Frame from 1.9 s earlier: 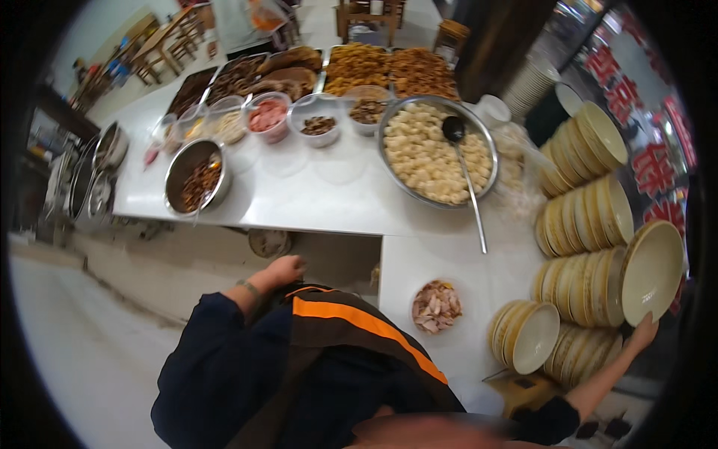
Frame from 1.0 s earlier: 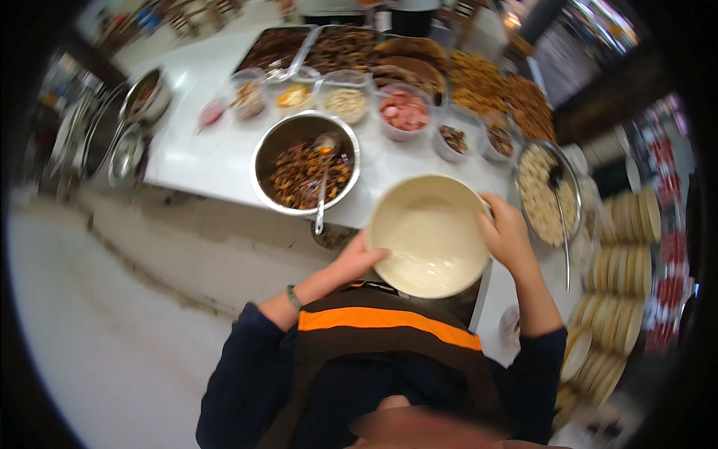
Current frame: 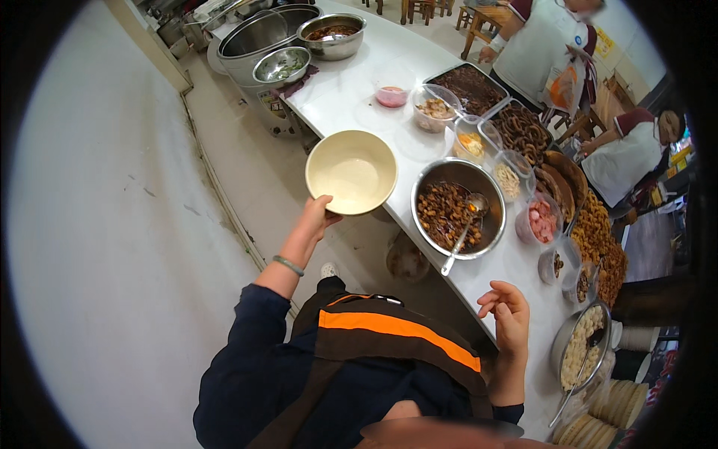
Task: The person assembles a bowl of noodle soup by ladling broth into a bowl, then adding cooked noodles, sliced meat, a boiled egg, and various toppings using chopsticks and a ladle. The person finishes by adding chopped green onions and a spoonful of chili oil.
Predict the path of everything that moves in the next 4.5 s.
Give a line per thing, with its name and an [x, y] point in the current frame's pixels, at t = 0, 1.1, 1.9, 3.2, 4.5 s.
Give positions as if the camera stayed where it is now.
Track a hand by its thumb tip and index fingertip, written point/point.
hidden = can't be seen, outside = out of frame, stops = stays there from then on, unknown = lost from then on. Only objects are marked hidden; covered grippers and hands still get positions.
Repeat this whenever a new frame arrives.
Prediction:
cream ceramic bowl: [351, 172] [380, 130] stops
pair of long wooden chopsticks: hidden hidden outside outside [208, 24]
left hand: [331, 196]/[336, 194] [367, 148]/[370, 156] [221, 74]/[224, 76] [188, 108]/[189, 110] [214, 27]/[220, 28]
right hand: [495, 304]/[491, 284] [367, 139]/[364, 129] [274, 118]/[277, 122] [237, 10]/[233, 6] [224, 37]/[225, 37]

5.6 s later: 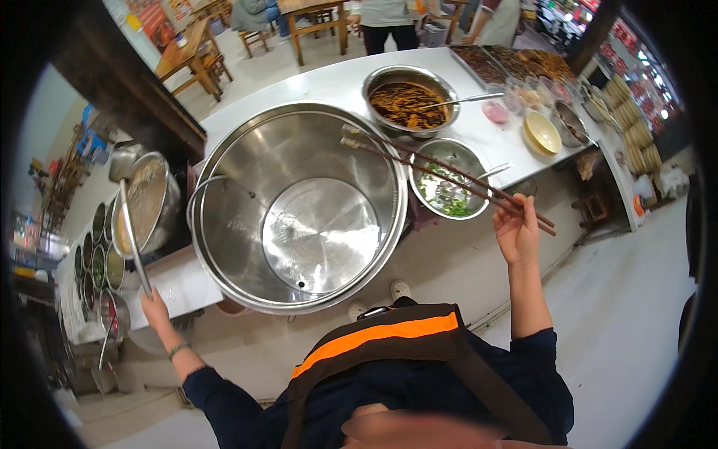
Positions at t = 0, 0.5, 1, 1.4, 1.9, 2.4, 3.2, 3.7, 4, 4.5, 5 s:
pair of long wooden chopsticks: [449, 180] [569, 135] [540, 94] [537, 109] [536, 111] [539, 121] [559, 95] [535, 61] [468, 52] [213, 163] [132, 190]
long-handled steel ladle: [129, 219] [226, 195] [471, 108] [513, 87] [518, 89] [513, 88] [503, 92] [496, 99] [418, 172] [191, 338] [136, 301]
pink raw meat slices: hidden hidden hidden hidden [503, 104] [497, 99] [523, 56] [485, 45] [380, 74] [127, 241] hidden
left hand: [153, 289]/[149, 293] [289, 305]/[294, 303] [498, 222]/[492, 227] [535, 174]/[527, 181] [536, 162]/[527, 170] [530, 158]/[524, 164] [518, 144]/[515, 149] [515, 184]/[511, 187] [467, 288]/[452, 278] [275, 398]/[263, 393] [177, 342]/[172, 344]
right hand: [533, 199]/[520, 196] [593, 142]/[587, 140] [543, 86]/[542, 90] [546, 103]/[543, 105] [541, 109]/[538, 112] [555, 124]/[550, 126] [591, 115]/[585, 113] [566, 62]/[560, 60] [526, 48]/[516, 46] [235, 124]/[232, 127] [139, 167]/[141, 168]

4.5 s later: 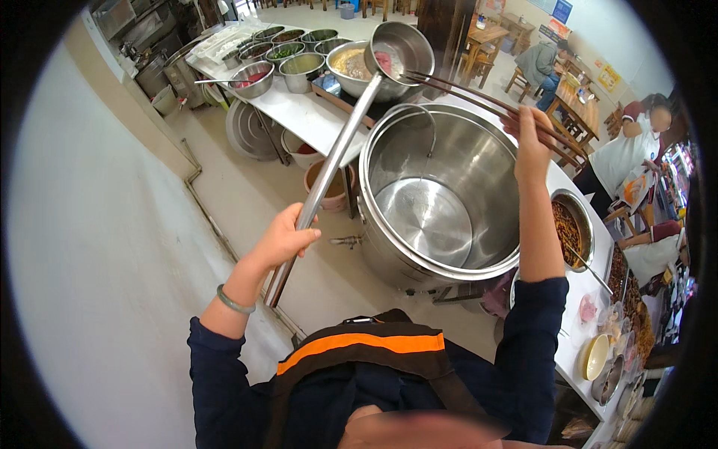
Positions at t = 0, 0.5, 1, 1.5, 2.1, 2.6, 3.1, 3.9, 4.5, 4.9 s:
pair of long wooden chopsticks: [494, 107] [417, 54] [402, 65] [402, 70] [418, 52] [409, 53] [416, 49] [439, 61] [443, 65] [437, 63]
long-handled steel ladle: [346, 137] [318, 86] [320, 76] [320, 79] [313, 73] [322, 78] [330, 80] [333, 78] stops
left hand: [319, 233]/[315, 221] [301, 134]/[294, 130] [285, 113]/[280, 109] [283, 111]/[280, 109] [283, 103]/[283, 104] [291, 106]/[296, 107] [297, 106]/[307, 108] [286, 93]/[299, 106] [295, 105]/[309, 111] [301, 104]/[311, 105]
right hand: [526, 110]/[520, 109] [430, 50]/[428, 52] [413, 61]/[413, 63] [409, 64]/[409, 67] [429, 44]/[428, 48] [415, 43]/[415, 48] [423, 39]/[424, 44] [445, 51]/[443, 55] [456, 58]/[454, 62] [444, 55]/[444, 59]

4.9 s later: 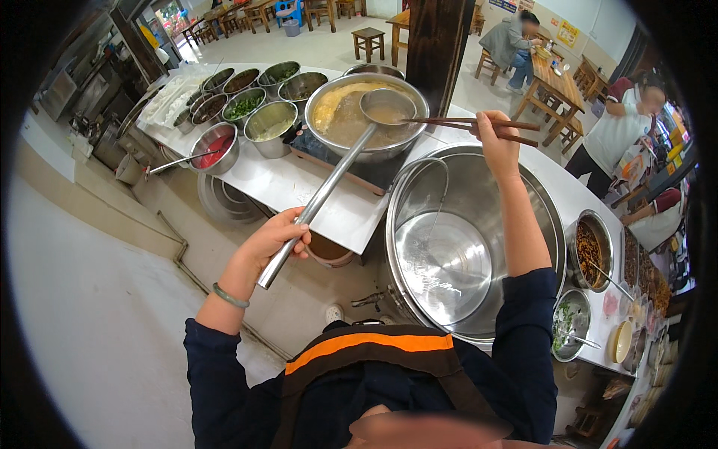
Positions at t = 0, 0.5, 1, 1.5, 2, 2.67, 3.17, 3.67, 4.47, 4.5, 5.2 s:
pair of long wooden chopsticks: [471, 126] [467, 123] [470, 128] [480, 140] [478, 153] [461, 127] [446, 96] [456, 90] [406, 271] [410, 270] [523, 316]
long-handled steel ladle: [340, 168] [350, 162] [351, 155] [348, 149] stops
left hand: [306, 224]/[315, 212] [320, 215]/[324, 204] [306, 190]/[318, 199] [245, 234]/[262, 237] [344, 278]/[352, 277] [378, 271]/[387, 270] [353, 276]/[358, 270] [361, 278]/[367, 272] [414, 245]/[418, 265] [416, 245]/[421, 264] [529, 290]/[533, 299]
right hand: [481, 114]/[478, 117] [470, 117]/[470, 117] [474, 128]/[476, 128] [479, 132]/[479, 130] [507, 162]/[501, 159] [483, 126]/[480, 127] [451, 89]/[451, 92] [460, 80]/[460, 84] [539, 353]/[533, 343] [565, 357]/[560, 352] [610, 352]/[606, 352]

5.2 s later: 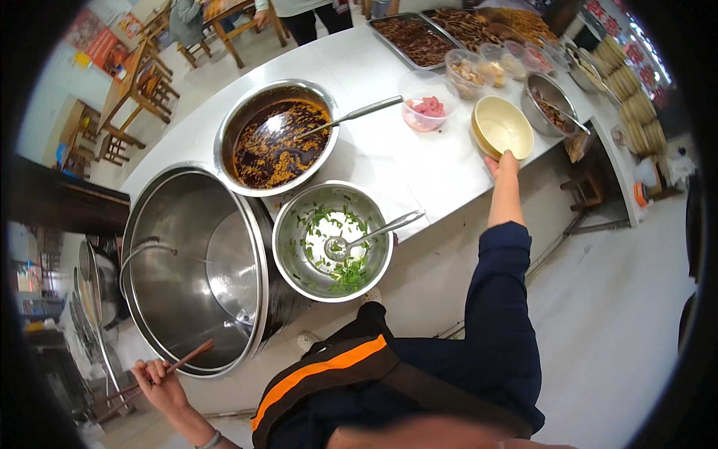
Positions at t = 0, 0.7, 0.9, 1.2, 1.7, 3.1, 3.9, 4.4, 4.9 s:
cream ceramic bowl: [501, 128] [522, 160] [408, 66] [179, 88] [163, 138] [152, 156] stops
pair of long wooden chopsticks: [155, 379] [146, 395] [143, 401] [145, 402] [161, 411] [145, 402] [144, 294] [85, 260] [65, 272]
left hand: [133, 367]/[144, 366] [145, 375]/[154, 376] [143, 382]/[153, 383] [146, 382]/[158, 381] [165, 392]/[176, 388] [136, 393]/[132, 375] [186, 366]/[182, 344] [129, 384]/[133, 376] [112, 359]/[115, 356]
right hand: [505, 150]/[504, 152] [530, 207]/[526, 191] [476, 131]/[464, 108] [218, 89]/[222, 86] [177, 133]/[183, 131] [175, 378]/[141, 365] [181, 284]/[167, 285] [78, 257]/[80, 245] [59, 268]/[60, 264]

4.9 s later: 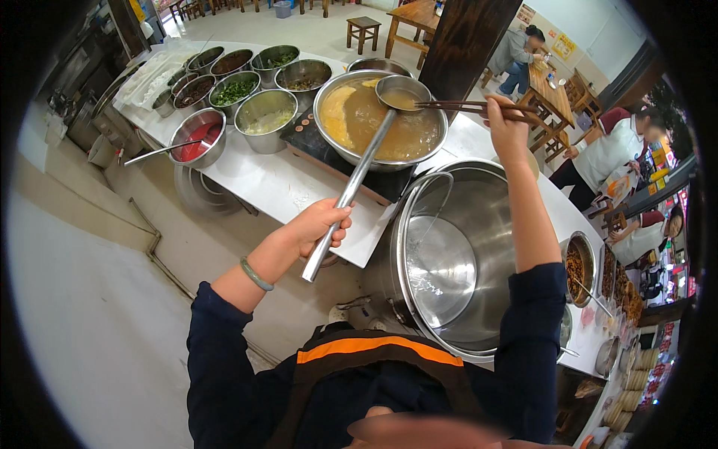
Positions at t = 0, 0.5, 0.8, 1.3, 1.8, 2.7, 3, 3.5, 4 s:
pair of long wooden chopsticks: [477, 109] [444, 103] [436, 107] [445, 111] [437, 106] [455, 94] [455, 99] [473, 122] [498, 140]
long-handled steel ladle: [366, 161] [338, 154] [327, 154] [331, 159] [335, 163] [339, 162] [340, 161] [337, 159] [332, 157]
left hand: [349, 208]/[353, 210] [316, 214]/[314, 214] [306, 218]/[304, 212] [305, 222]/[306, 216] [304, 236]/[310, 222] [304, 233]/[312, 219] [304, 231]/[313, 217] [303, 227]/[311, 215] [297, 224]/[306, 212]
right hand: [491, 102]/[485, 98] [449, 95]/[445, 93] [444, 99]/[438, 97] [452, 105]/[446, 103] [450, 99]/[443, 96] [461, 87]/[455, 86] [463, 90]/[458, 88] [498, 127]/[491, 123] [531, 158]/[525, 150]

